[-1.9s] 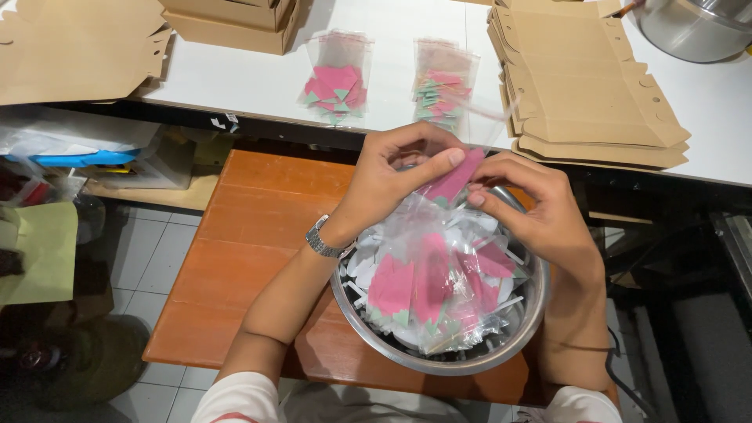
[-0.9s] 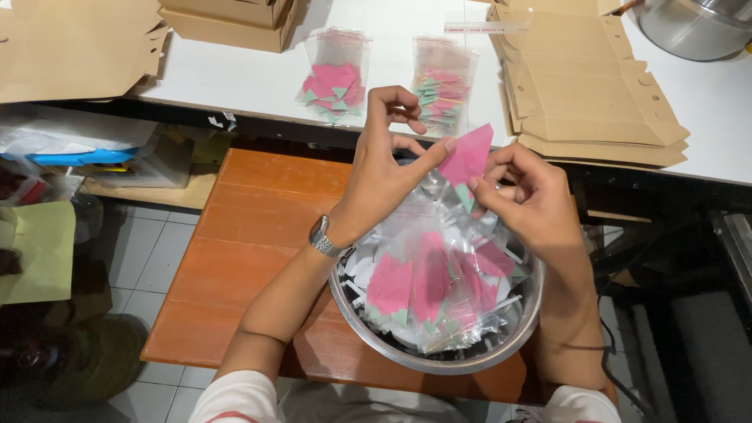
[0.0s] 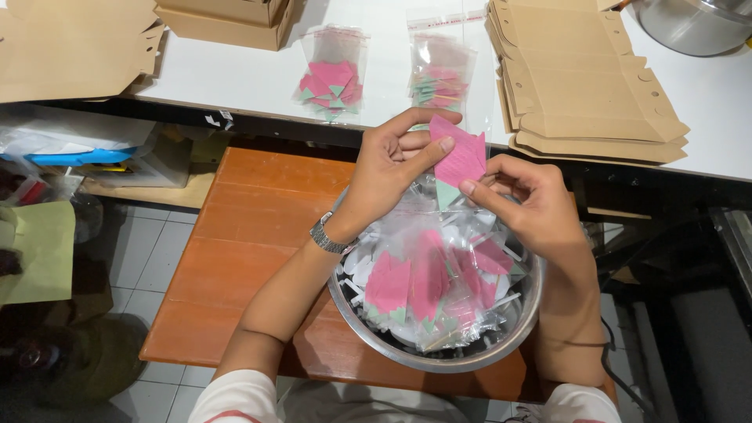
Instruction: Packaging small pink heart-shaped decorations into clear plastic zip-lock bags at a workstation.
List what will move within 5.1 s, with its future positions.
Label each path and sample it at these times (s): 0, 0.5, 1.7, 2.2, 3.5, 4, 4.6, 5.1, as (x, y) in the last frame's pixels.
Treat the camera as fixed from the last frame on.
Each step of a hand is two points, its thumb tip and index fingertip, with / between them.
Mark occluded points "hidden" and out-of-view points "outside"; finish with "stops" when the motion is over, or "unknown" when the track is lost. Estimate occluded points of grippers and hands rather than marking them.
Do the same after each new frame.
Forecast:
clear bag with pink decoration: (456, 132) (388, 96) (334, 71) (334, 71) (334, 71) (334, 71) (334, 71) hidden
clear bag with pink decoration: hidden hidden (427, 252) (426, 247) (483, 143) (451, 137) (426, 165) (352, 83)
left hand: (452, 143)/(457, 116) (382, 83)/(387, 77) (432, 249)/(384, 247) (407, 238)/(391, 234) (445, 182)/(434, 151) (436, 134)/(448, 116) (415, 115)/(427, 112) (344, 61)/(330, 39)
right hand: (470, 190)/(473, 190) (460, 202)/(476, 218) (472, 202)/(486, 220) (470, 202)/(488, 218) (488, 155)/(493, 142) (468, 189)/(475, 163) (459, 215)/(464, 225) (475, 200)/(474, 211)

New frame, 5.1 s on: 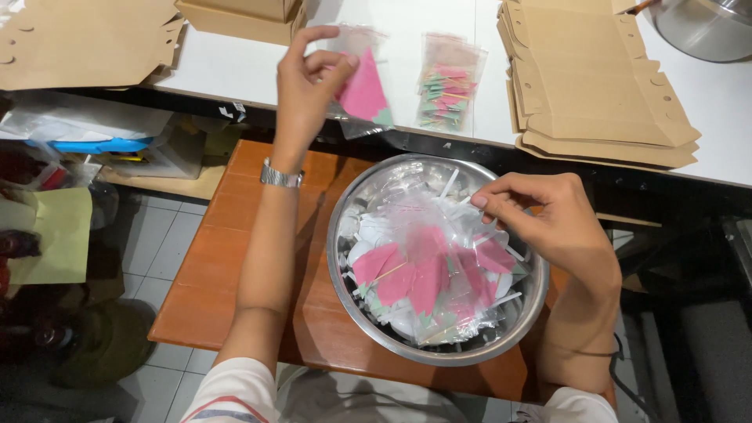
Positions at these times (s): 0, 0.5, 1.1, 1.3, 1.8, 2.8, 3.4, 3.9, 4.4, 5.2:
clear bag with pink decoration: (362, 80) (363, 68) (346, 70) stops
clear bag with pink decoration and toothpick: hidden hidden (421, 267) (414, 252) (453, 180) (481, 160) (479, 171) (477, 157) (451, 167) (443, 174)
left hand: (354, 59)/(341, 36) (351, 45)/(347, 27) (410, 256)/(408, 260) (415, 232)/(411, 234) (437, 182)/(444, 137) (452, 191)/(450, 182) (464, 184)/(463, 163) (443, 147)/(447, 107) (454, 165)/(464, 158) (454, 156)/(456, 160)
right hand: (478, 199)/(477, 210) (490, 187)/(490, 195) (480, 195)/(481, 204) (487, 188)/(491, 198) (460, 187)/(477, 204) (475, 195)/(480, 192) (475, 195)/(480, 190) (482, 182)/(488, 167) (478, 168)/(498, 119) (471, 185)/(505, 115)

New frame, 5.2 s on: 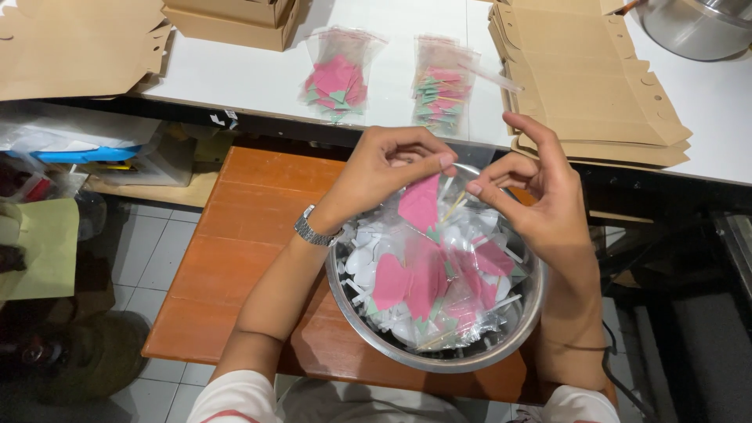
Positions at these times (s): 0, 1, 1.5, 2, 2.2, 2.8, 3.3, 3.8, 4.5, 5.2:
clear bag with pink decoration and toothpick: (442, 176) (446, 82) stops
clear bag with pink decoration: hidden hidden (422, 256) (451, 209) (457, 166) (453, 167) (445, 177) (419, 111) (341, 74) (341, 74)
clear bag with pink decoration and toothpick: hidden hidden hidden hidden hidden hidden hidden hidden (415, 257) (465, 173)
left hand: (453, 158)/(455, 163) (451, 178)/(408, 182) (398, 251)/(398, 254) (470, 197)/(467, 184) (468, 153)/(464, 136) (461, 142)/(458, 116) (446, 129)/(446, 132) (407, 97)/(412, 89) (435, 265)/(387, 253) (469, 173)/(468, 159)
right hand: (470, 187)/(502, 116) (551, 155)/(551, 136) (524, 164)/(521, 154) (535, 168)/(523, 175) (470, 206)/(471, 209) (464, 210)/(476, 217) (457, 213)/(466, 214) (465, 211)/(473, 226) (496, 199)/(494, 205) (480, 216)/(483, 198)

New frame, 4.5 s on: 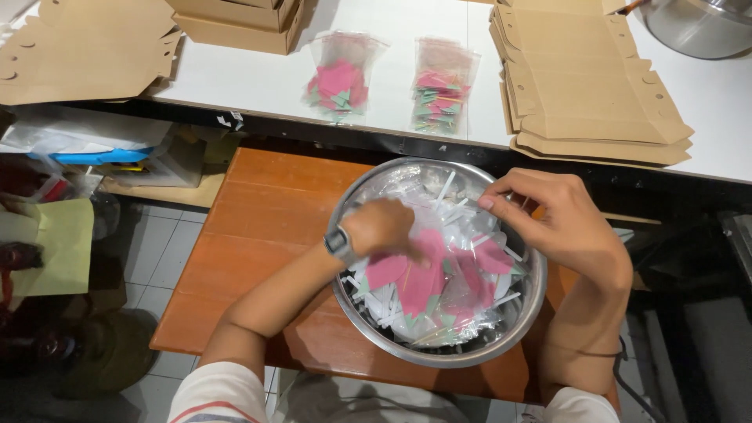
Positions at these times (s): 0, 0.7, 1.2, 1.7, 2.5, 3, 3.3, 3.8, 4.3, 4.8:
clear bag with pink decoration and toothpick: (411, 258) (453, 176) (458, 158) (460, 167) (462, 162) (466, 152) (466, 140) (448, 130) (421, 56) (443, 83)
left hand: (431, 267)/(384, 254) (456, 175)/(456, 161) (448, 194)/(449, 164) (449, 177)/(447, 170) (450, 178)/(448, 164) (443, 197)/(442, 182) (447, 167)/(432, 140) (457, 166)/(459, 174) (428, 72)/(408, 20) (449, 80)/(441, 92)
right hand: (486, 201)/(484, 207) (471, 217)/(474, 199) (461, 194)/(458, 192) (462, 194)/(465, 195) (466, 190)/(470, 189) (473, 179)/(475, 177) (481, 168)/(490, 176) (469, 174)/(478, 159) (495, 165)/(496, 164) (514, 158)/(515, 163)

